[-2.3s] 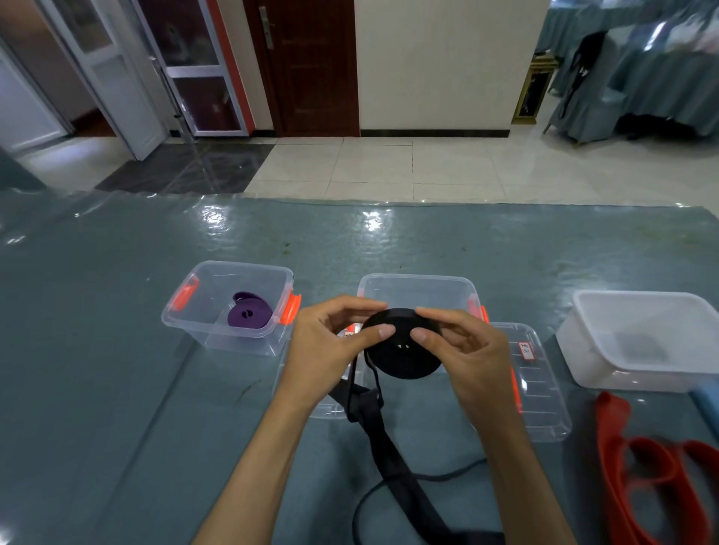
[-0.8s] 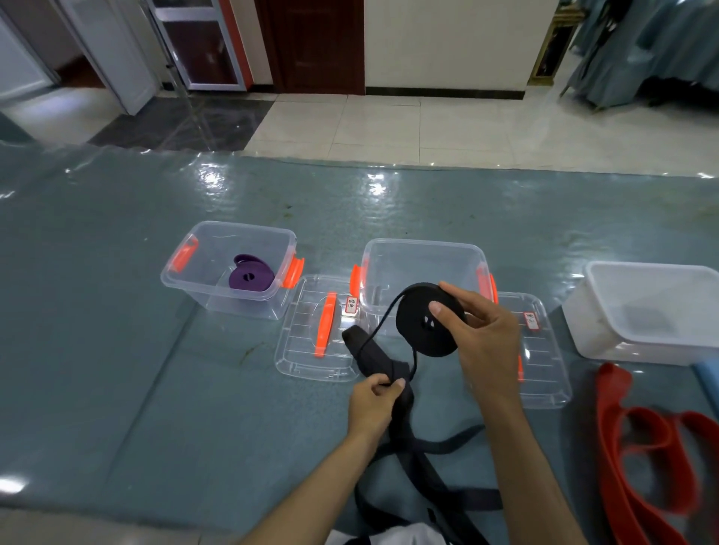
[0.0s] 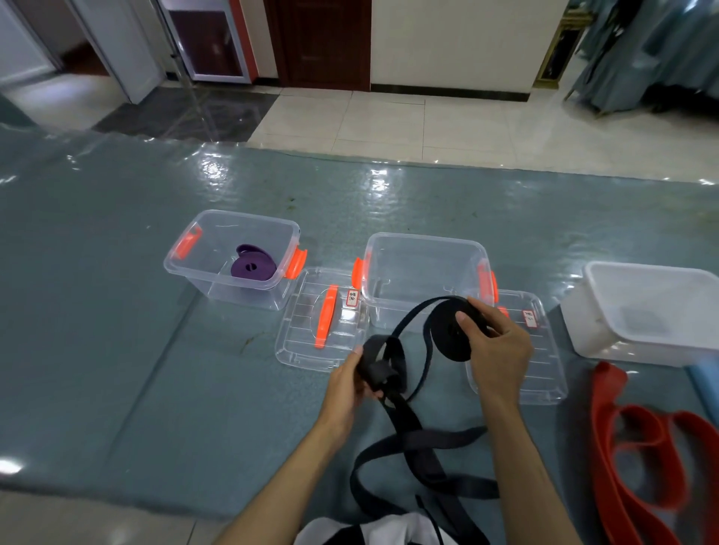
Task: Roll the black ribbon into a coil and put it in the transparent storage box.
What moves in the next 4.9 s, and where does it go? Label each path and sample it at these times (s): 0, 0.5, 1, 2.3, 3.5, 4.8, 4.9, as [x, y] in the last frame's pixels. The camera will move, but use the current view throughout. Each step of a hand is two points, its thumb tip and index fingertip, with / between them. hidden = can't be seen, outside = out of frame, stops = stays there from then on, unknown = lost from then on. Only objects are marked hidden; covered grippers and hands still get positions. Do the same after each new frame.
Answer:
narrow black ribbon: [452, 329] [455, 322] [448, 326] [411, 317] [428, 304] [435, 327] [438, 323]
wide black ribbon: [413, 444] [412, 455] [399, 447] stops
left hand: [362, 349]/[385, 361] [353, 364]/[360, 398] [383, 301]/[382, 301] [393, 301]/[390, 272] [395, 289]/[398, 266] [423, 299]/[401, 285] [421, 298]/[398, 285]
right hand: [459, 314]/[467, 297] [464, 306]/[475, 286] [453, 316]/[460, 289] [428, 306]/[450, 297] [433, 304]/[453, 276] [438, 309]/[449, 275] [444, 305]/[455, 278]

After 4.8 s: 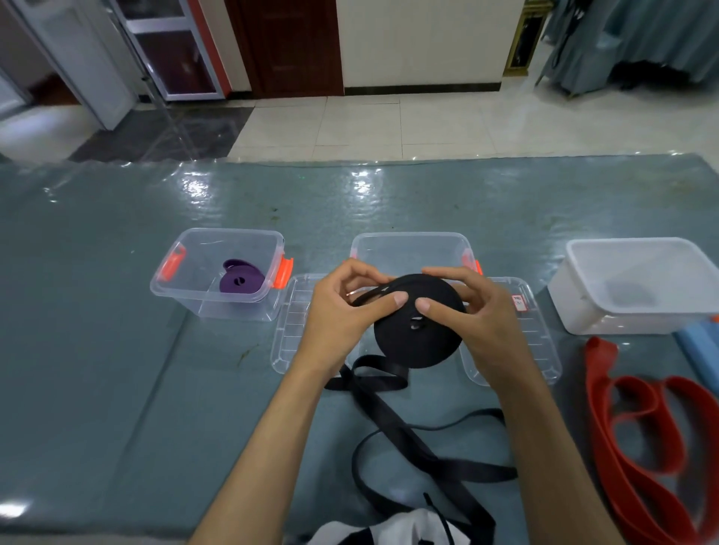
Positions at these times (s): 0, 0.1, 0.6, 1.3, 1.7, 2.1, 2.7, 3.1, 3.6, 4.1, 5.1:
narrow black ribbon: [418, 320] [421, 316] [420, 304] [424, 248] [415, 266] [409, 291] stops
wide black ribbon: [413, 449] [413, 449] [413, 449] [413, 449] [413, 449] [413, 449] [413, 449] [413, 449] [417, 455] [408, 447] [405, 432]
left hand: [405, 294]/[382, 283] [403, 293]/[380, 283] [382, 291]/[373, 280] [402, 248]/[394, 235] [400, 271]/[393, 262] [394, 292]/[390, 279] [393, 276]/[383, 278] [387, 284]/[393, 280] [361, 380]/[334, 367] [370, 414]/[348, 404] [337, 347]/[347, 344]
right hand: [420, 302]/[427, 268] [424, 297]/[434, 270] [429, 288]/[442, 266] [430, 241]/[440, 232] [425, 259]/[425, 249] [419, 283]/[418, 281] [423, 277]/[430, 270] [457, 293]/[451, 287] [451, 402]/[446, 402] [403, 379]/[399, 385] [435, 342]/[445, 325]

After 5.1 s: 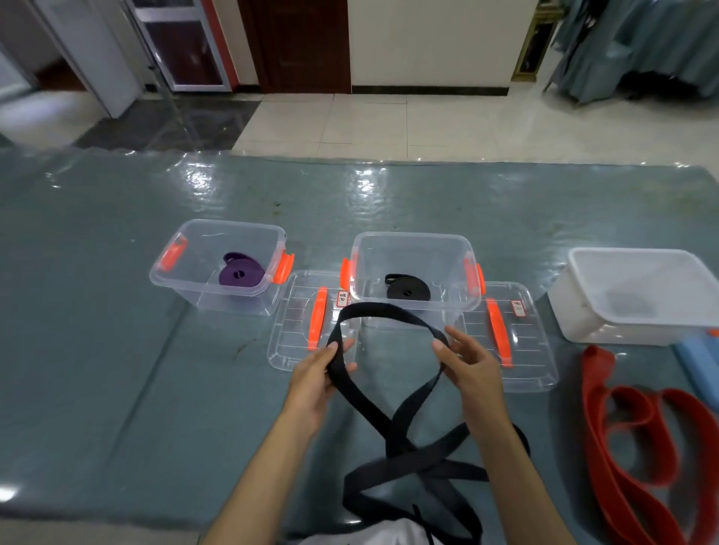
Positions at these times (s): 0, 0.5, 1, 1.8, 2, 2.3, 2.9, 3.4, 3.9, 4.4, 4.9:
wide black ribbon: [399, 433] [404, 440] [403, 434] [400, 425] [392, 421] [393, 416] [387, 408] [388, 411] [398, 393] [398, 371] [407, 359]
left hand: [335, 345]/[345, 342] [336, 359]/[341, 342] [376, 342]/[376, 333] [418, 330]/[413, 303] [395, 316]/[400, 303] [406, 332]/[401, 302] [417, 335]/[413, 306] [425, 344]/[422, 311] [424, 326]/[417, 296] [411, 299]/[401, 287] [411, 311]/[405, 283]
right hand: [434, 344]/[444, 327] [464, 374]/[463, 340] [440, 344]/[445, 335] [392, 355]/[396, 316] [415, 347]/[413, 312] [423, 295]/[422, 294] [430, 315]/[429, 307] [432, 326]/[417, 318] [438, 315]/[438, 291] [421, 307]/[437, 286] [418, 308]/[431, 282]

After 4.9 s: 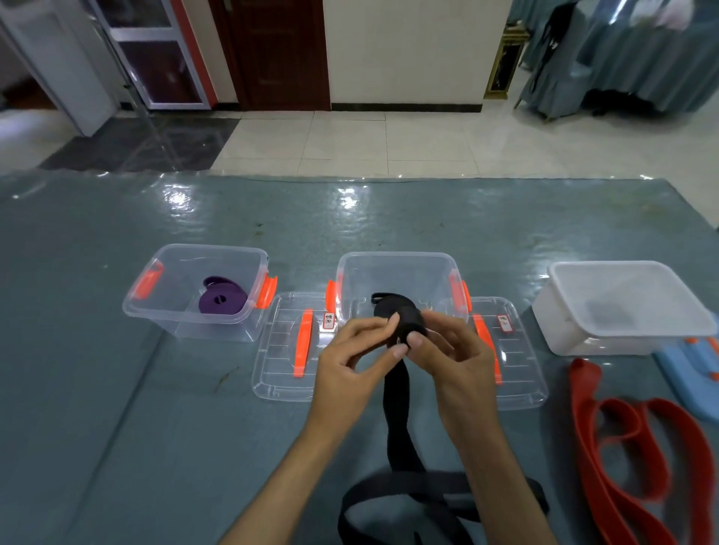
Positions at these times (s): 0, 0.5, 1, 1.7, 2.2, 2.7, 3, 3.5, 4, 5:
wide black ribbon: [398, 388] [396, 372] [388, 334] [385, 329] [395, 309] [393, 294] [389, 304] [400, 297] [397, 300] [390, 299]
left hand: [400, 342]/[393, 313] [393, 333]/[380, 294] [376, 317]/[372, 302] [377, 309]/[379, 287] [387, 311]/[375, 281] [377, 295]/[371, 273] [375, 297]/[367, 279] [388, 303]/[383, 281] [388, 297]/[383, 273] [376, 308]/[373, 280]
right hand: [407, 338]/[419, 310] [410, 318]/[417, 302] [395, 324]/[417, 307] [397, 317]/[404, 321] [416, 295]/[418, 296] [415, 282]/[417, 269] [406, 297]/[411, 293] [416, 287]/[425, 279] [408, 294]/[425, 297] [413, 296]/[422, 282]

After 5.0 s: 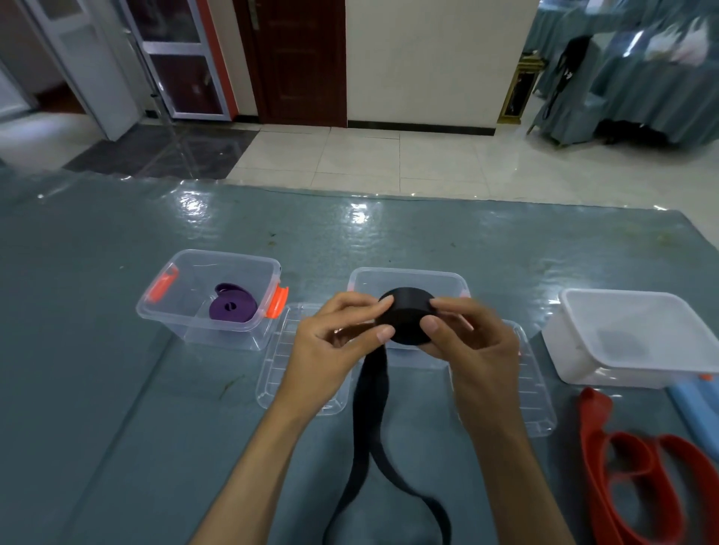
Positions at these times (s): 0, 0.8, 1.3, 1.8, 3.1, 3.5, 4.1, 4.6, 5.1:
wide black ribbon: [406, 318] [412, 308] [409, 316] [401, 329] [342, 351] [330, 380] [399, 372] [516, 388] [569, 398]
left hand: [391, 326]/[390, 298] [391, 317]/[384, 291] [399, 316]/[388, 287] [393, 316]/[381, 297] [319, 353]/[315, 325] [304, 377]/[309, 351] [383, 359]/[370, 345] [495, 378]/[486, 352] [551, 411]/[534, 371]
right hand: [428, 316]/[438, 302] [436, 308]/[445, 302] [436, 315]/[440, 320] [422, 327]/[438, 336] [361, 348]/[378, 336] [358, 384]/[377, 366] [426, 377]/[442, 371] [548, 392]/[553, 373] [599, 398]/[594, 370]

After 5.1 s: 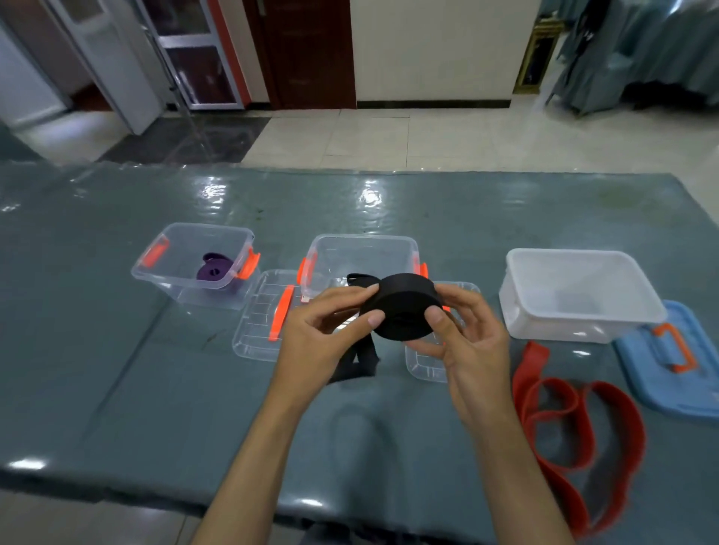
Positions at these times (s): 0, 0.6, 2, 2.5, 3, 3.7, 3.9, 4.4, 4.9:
wide black ribbon: [402, 308] [359, 293] [323, 285] [355, 292] [332, 310] [351, 321] [360, 320] [319, 322] [309, 314]
left hand: [379, 315]/[375, 287] [336, 280]/[331, 260] [303, 286]/[305, 259] [340, 292]/[331, 265] [312, 308]/[304, 280] [299, 391]/[296, 379] [279, 359]/[269, 353] [290, 339]/[298, 289] [299, 307]/[303, 285]
right hand: [425, 308]/[434, 290] [379, 297]/[393, 292] [340, 295]/[354, 281] [366, 285]/[383, 281] [341, 290]/[337, 274] [348, 300]/[354, 289] [354, 300]/[357, 288] [324, 308]/[326, 289] [309, 297]/[318, 280]

